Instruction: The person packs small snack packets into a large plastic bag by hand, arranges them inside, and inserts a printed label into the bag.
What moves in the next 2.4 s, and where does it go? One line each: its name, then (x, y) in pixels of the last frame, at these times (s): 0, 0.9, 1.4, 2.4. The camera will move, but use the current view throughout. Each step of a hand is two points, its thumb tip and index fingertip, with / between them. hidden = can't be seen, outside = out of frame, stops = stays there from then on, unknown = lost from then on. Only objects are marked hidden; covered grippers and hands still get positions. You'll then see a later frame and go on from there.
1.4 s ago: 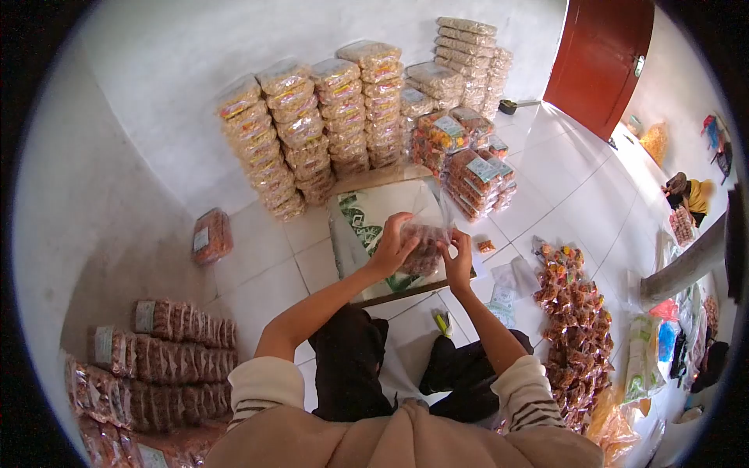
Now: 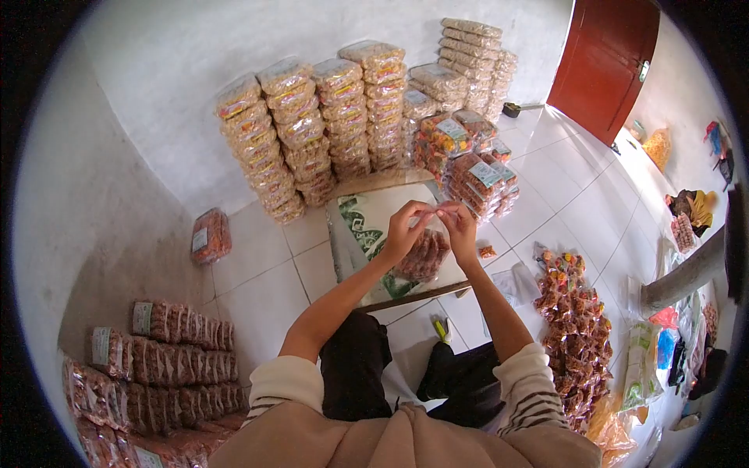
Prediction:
left hand: (430, 215)/(430, 210) (417, 238)/(415, 225) (433, 210)/(432, 206) (438, 211)/(436, 207)

